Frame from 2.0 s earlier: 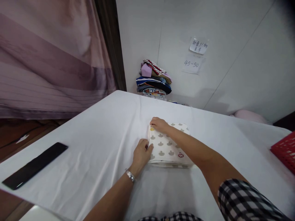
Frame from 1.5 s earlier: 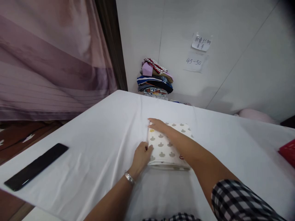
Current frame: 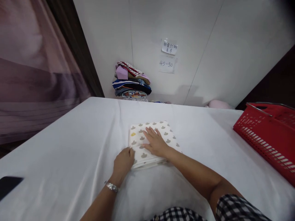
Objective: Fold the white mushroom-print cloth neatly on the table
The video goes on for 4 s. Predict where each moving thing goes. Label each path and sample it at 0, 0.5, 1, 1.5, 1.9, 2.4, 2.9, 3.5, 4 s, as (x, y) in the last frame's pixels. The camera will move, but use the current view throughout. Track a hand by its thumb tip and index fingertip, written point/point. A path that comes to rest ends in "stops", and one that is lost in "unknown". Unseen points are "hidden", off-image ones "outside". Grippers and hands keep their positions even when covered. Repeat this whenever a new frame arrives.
white mushroom-print cloth: (153, 142) (154, 142) (152, 142) (154, 142) (160, 149) (161, 149) (160, 148) (164, 154) (164, 154)
left hand: (131, 150)/(131, 157) (138, 144)/(137, 137) (141, 144)/(139, 137) (141, 144)/(140, 137) (147, 153)/(144, 145) (150, 138)/(143, 132) (144, 142)/(144, 135) (157, 175)/(157, 166) (157, 172)/(158, 166)
right hand: (141, 147)/(141, 134) (144, 146)/(144, 136) (159, 143)/(158, 136) (172, 143)/(174, 134) (180, 154)/(180, 142) (180, 154)/(180, 143) (181, 154)/(180, 143) (192, 162)/(188, 156) (187, 169)/(181, 165)

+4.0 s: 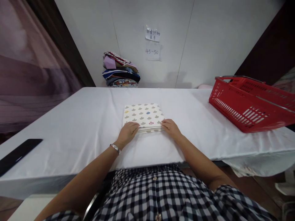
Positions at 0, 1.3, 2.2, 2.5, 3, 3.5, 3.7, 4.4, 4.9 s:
left hand: (139, 128)/(141, 126) (139, 127)/(140, 127) (146, 129)/(149, 129) (150, 127)/(151, 127) (153, 126)/(153, 127) (152, 127)/(155, 128) stops

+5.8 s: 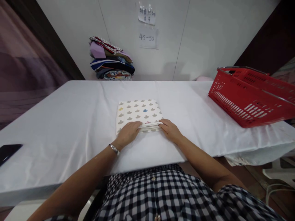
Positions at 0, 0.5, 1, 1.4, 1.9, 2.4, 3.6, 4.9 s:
left hand: (139, 128)/(142, 124) (131, 130)/(136, 126) (128, 131)/(134, 126) (122, 133)/(127, 128) (129, 123)/(129, 117) (129, 125)/(129, 118) (121, 115)/(118, 120) (117, 117)/(116, 116)
right hand: (162, 128)/(157, 126) (159, 128)/(153, 124) (152, 132)/(147, 124) (148, 132)/(143, 126) (147, 134)/(142, 126) (146, 115)/(146, 109) (121, 107)/(117, 107) (116, 109)/(116, 102)

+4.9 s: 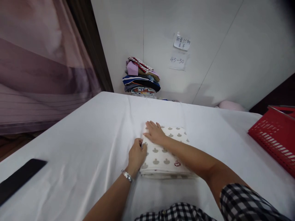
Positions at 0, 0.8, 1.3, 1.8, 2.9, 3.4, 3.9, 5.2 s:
white mushroom-print cloth: (166, 152) (167, 150) (167, 147) (169, 148) (184, 157) (168, 151) (167, 144) (165, 147)
left hand: (144, 144)/(143, 142) (144, 144)/(144, 144) (157, 159)/(158, 152) (153, 175)/(164, 161) (155, 137)/(145, 115) (154, 136)/(146, 128) (152, 130)/(143, 123) (150, 152)/(145, 155)
right hand: (144, 133)/(145, 124) (162, 177)/(155, 162) (194, 176)/(185, 164) (195, 169)/(184, 160) (227, 136)/(231, 115) (181, 136)/(184, 128) (181, 130)/(181, 122) (150, 128)/(145, 123)

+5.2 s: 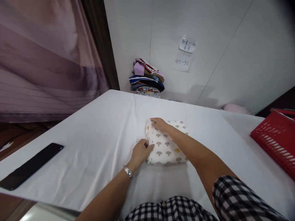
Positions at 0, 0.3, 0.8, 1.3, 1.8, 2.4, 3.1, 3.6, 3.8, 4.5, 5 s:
right hand: (153, 125)/(149, 120) (152, 123)/(148, 121) (151, 124)/(147, 123) (149, 124)/(147, 121) (153, 127)/(149, 128) (153, 133)/(149, 135) (153, 133)/(150, 133) (152, 132)/(151, 135) (150, 131)/(149, 133) (144, 139)/(142, 133) (146, 165)/(145, 147)

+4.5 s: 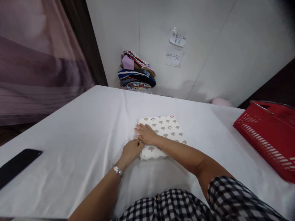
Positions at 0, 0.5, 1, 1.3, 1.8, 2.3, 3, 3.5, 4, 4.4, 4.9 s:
white mushroom-print cloth: (161, 136) (161, 135) (160, 136) (161, 136) (162, 135) (163, 136) (161, 135) (160, 137) (161, 137) (160, 137) (166, 140)
left hand: (142, 142)/(141, 148) (143, 143)/(143, 146) (143, 142)/(141, 147) (144, 142)/(139, 145) (154, 154)/(156, 145) (152, 155)/(154, 146) (156, 141)/(151, 132) (154, 128)/(149, 122) (145, 125)/(139, 120) (144, 125)/(138, 120) (147, 127)/(139, 119)
right hand: (136, 136)/(134, 131) (140, 162)/(138, 145) (165, 163)/(159, 152) (186, 150)/(187, 140) (186, 148)/(185, 137) (188, 151)/(185, 140) (173, 142)/(172, 134) (168, 129)/(168, 122) (173, 130)/(174, 123) (173, 123)/(171, 124) (185, 136)/(178, 122)

